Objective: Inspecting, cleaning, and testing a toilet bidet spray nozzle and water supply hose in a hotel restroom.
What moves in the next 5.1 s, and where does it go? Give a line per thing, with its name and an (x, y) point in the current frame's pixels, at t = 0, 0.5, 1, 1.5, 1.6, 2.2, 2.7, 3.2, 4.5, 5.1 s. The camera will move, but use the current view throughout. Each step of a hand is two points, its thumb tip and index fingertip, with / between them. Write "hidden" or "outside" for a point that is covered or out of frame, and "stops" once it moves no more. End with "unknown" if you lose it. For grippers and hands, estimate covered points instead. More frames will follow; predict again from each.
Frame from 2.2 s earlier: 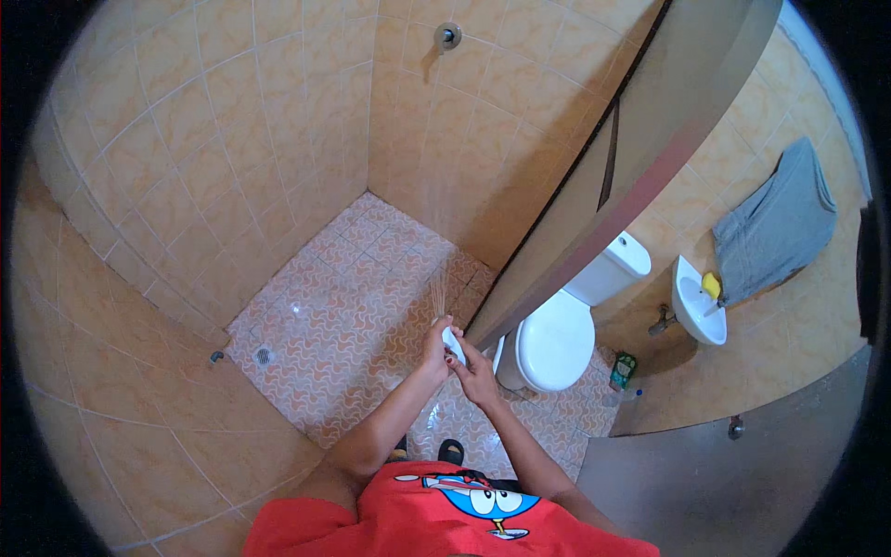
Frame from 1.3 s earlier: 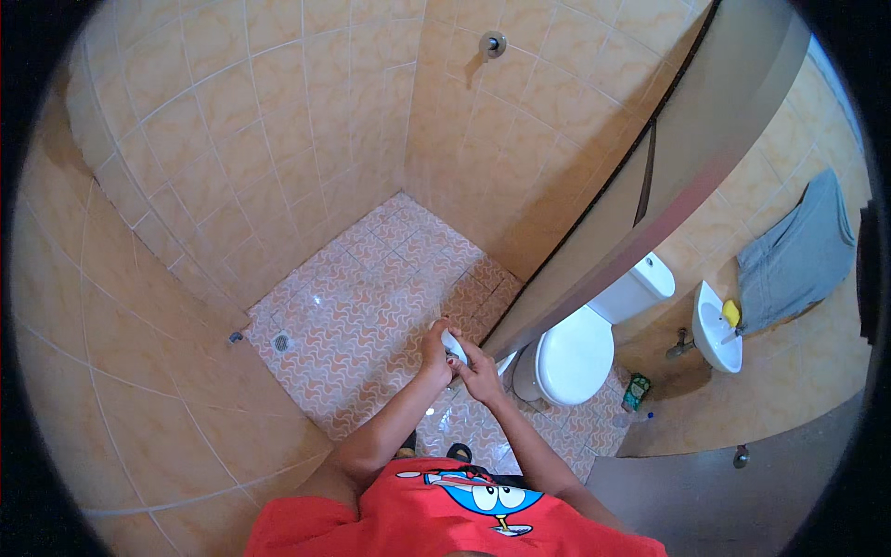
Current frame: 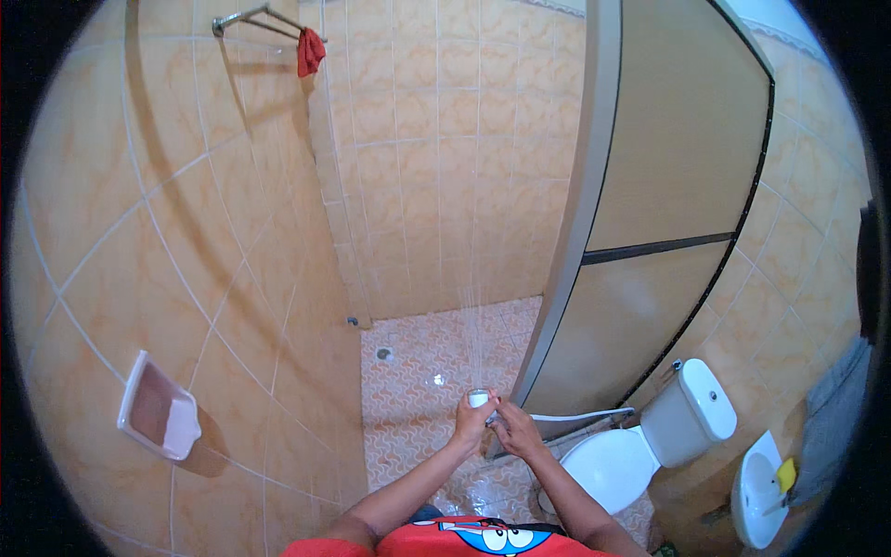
white bidet sprayer with hose: (479, 401) (488, 401) (491, 399) (480, 416) (480, 418) (470, 422) (474, 432) (472, 437) (458, 440) (457, 430)
left hand: (497, 397)/(491, 393) (507, 404)/(499, 395) (509, 402)/(502, 392) (499, 412)/(491, 409) (497, 413)/(490, 411) (482, 416)/(479, 413) (473, 416)/(472, 418) (468, 419)/(470, 424) (452, 423)/(455, 429) (458, 418)/(457, 419)
right hand: (494, 425)/(496, 400) (500, 423)/(504, 401) (500, 424)/(507, 401) (496, 434)/(498, 413) (496, 436)/(496, 414) (487, 444)/(485, 417) (478, 451)/(477, 426) (476, 455)/(473, 430) (465, 456)/(459, 435) (467, 451)/(461, 426)

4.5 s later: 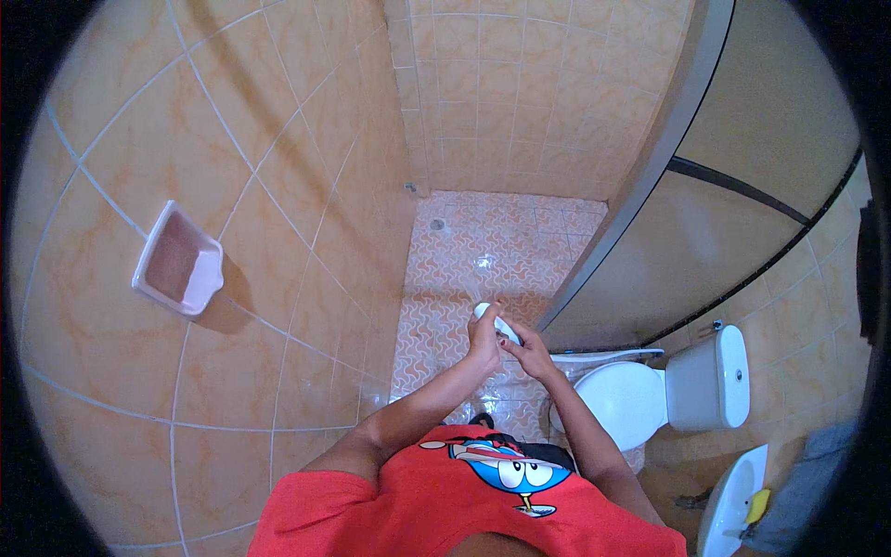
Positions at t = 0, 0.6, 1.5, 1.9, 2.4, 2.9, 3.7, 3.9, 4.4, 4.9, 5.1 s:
white bidet sprayer with hose: (497, 323) (498, 311) (537, 301) (537, 295) (532, 304) (527, 313) (531, 275) (539, 254) (550, 220) (561, 209) (571, 215)
left hand: (495, 303)/(497, 310) (502, 298)/(501, 300) (554, 300)/(549, 293) (554, 295)/(550, 290) (542, 291)/(540, 294) (532, 296)/(532, 305) (545, 283)/(545, 273) (550, 265)/(550, 256) (554, 230)/(559, 224) (560, 219)/(567, 216) (569, 224)/(576, 222)
right hand: (500, 343)/(499, 318) (503, 337)/(504, 308) (545, 327)/(555, 302) (541, 326)/(554, 300) (530, 329)/(542, 303) (525, 334)/(536, 307) (535, 303)/(550, 276) (539, 282)/(554, 258) (540, 247)/(559, 234) (544, 232)/(565, 221) (549, 235)/(574, 226)

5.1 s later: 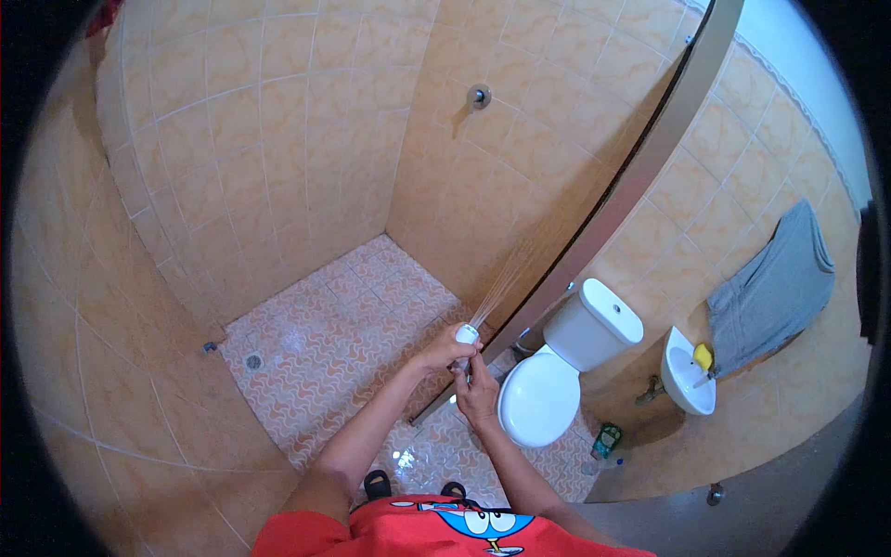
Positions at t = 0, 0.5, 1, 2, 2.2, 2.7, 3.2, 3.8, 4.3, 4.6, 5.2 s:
white bidet sprayer with hose: (466, 337) (471, 350) (464, 368) (447, 369) (451, 366) (455, 345) (461, 354) (470, 352) (466, 347) (460, 351) (451, 370)
left hand: (476, 350)/(478, 342) (482, 354)/(480, 351) (477, 360)/(472, 366) (453, 350)/(452, 365) (459, 353)/(457, 362) (472, 346)/(470, 341) (481, 362)/(477, 352) (486, 362)/(484, 350) (480, 357)/(479, 346) (474, 355)/(472, 351) (458, 350)/(459, 357)
right hand: (457, 369)/(475, 344) (462, 377)/(475, 362) (458, 390)/(467, 371) (448, 390)/(454, 368) (450, 391)/(458, 366) (463, 376)/(470, 353) (467, 379)/(473, 357) (468, 376)/(481, 354) (460, 377)/(472, 356) (454, 381)/(468, 360) (447, 387)/(456, 365)

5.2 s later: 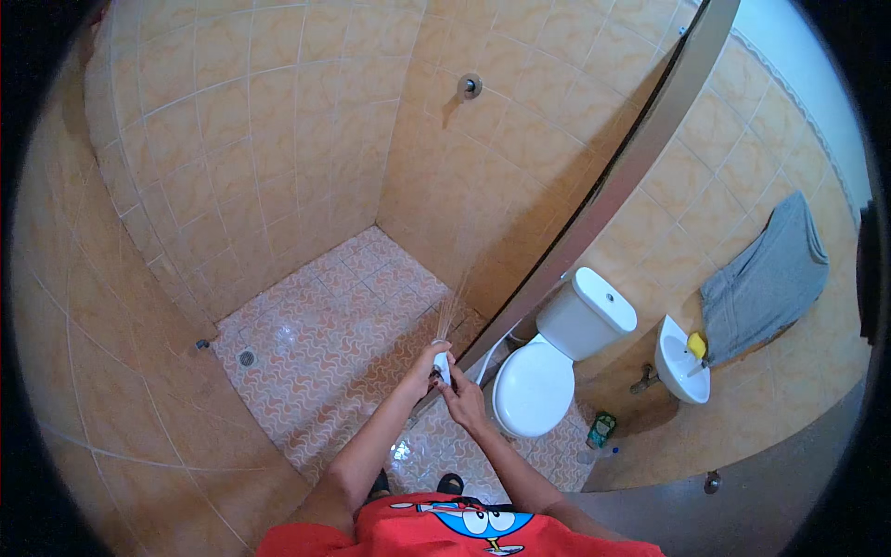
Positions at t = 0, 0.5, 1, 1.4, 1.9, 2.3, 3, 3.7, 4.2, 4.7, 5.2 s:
white bidet sprayer with hose: (443, 366) (434, 381) (487, 418) (492, 453) (486, 473) (544, 456) (600, 477) (544, 486) (510, 455) (518, 451) (516, 473)
left hand: (450, 346)/(451, 352) (452, 377)/(445, 370) (507, 410)/(499, 408) (505, 441)/(500, 441) (483, 464)/(481, 462) (562, 455)/(543, 439) (565, 494)/(566, 478) (515, 501)/(514, 497) (504, 476)/(499, 476) (501, 474)/(495, 474) (500, 489)/(498, 486)
right hand: (439, 383)/(448, 360) (452, 403)/(454, 380) (505, 426)/(506, 408) (510, 453)/(505, 438) (504, 488)/(487, 469) (535, 466)/(535, 450) (599, 470)/(596, 475) (543, 479)/(544, 484) (515, 443)/(508, 449) (522, 443)/(516, 445) (521, 464)/(516, 466)

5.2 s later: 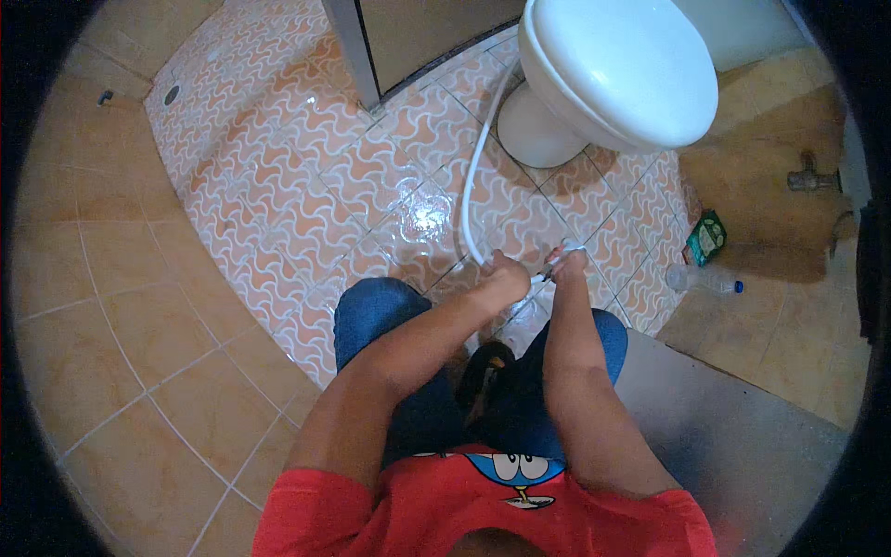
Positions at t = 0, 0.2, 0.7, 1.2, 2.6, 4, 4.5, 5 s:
white bidet sprayer with hose: (564, 255) (554, 246) (517, 234) (518, 218) (486, 225) (473, 194) (480, 154) (403, 187)
left hand: (519, 283)/(518, 276) (516, 292)/(514, 282) (502, 292)/(494, 276) (497, 285)/(491, 273) (513, 290)/(511, 292) (500, 246)/(495, 238) (488, 181)/(486, 158) (408, 174)/(407, 168)
right hand: (577, 239)/(567, 241) (561, 237)/(549, 234) (526, 222)/(513, 224) (523, 208)/(512, 212) (490, 202)/(487, 212) (483, 197)/(474, 201) (512, 148)/(482, 163) (439, 161)/(398, 179)

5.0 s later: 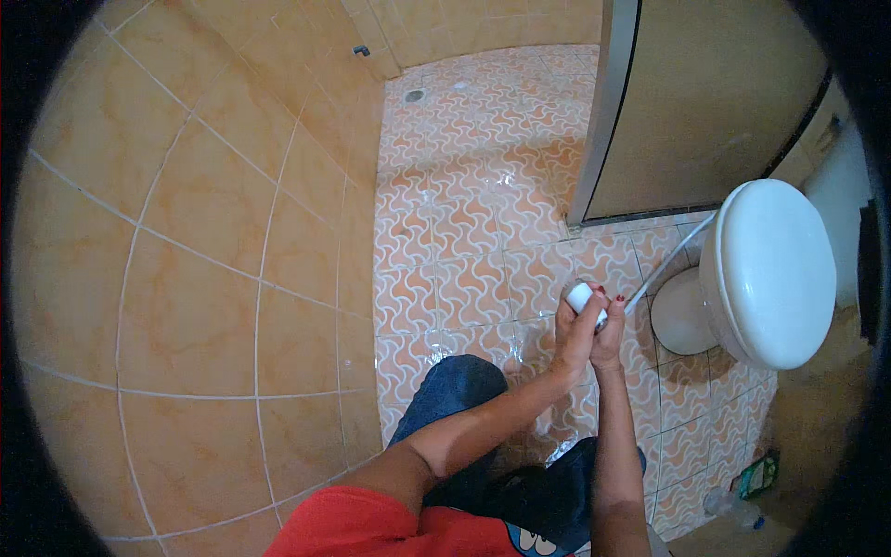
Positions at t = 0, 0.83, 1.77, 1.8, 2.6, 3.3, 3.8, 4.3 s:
white bidet sprayer with hose: (585, 302) (594, 303) (578, 305) (577, 305) (590, 306) (597, 297) (584, 294) (520, 228)
left hand: (597, 295)/(596, 291) (606, 299)/(606, 290) (591, 297)/(590, 291) (590, 297)/(590, 291) (590, 289)/(601, 300) (604, 286)/(608, 294) (594, 284)/(599, 288) (526, 220)/(542, 215)
right hand: (619, 299)/(581, 295) (624, 305)/(587, 297) (616, 297)/(574, 298) (615, 297)/(574, 297) (612, 296)/(593, 304) (621, 298)/(605, 296) (608, 296)/(592, 287) (537, 219)/(542, 242)

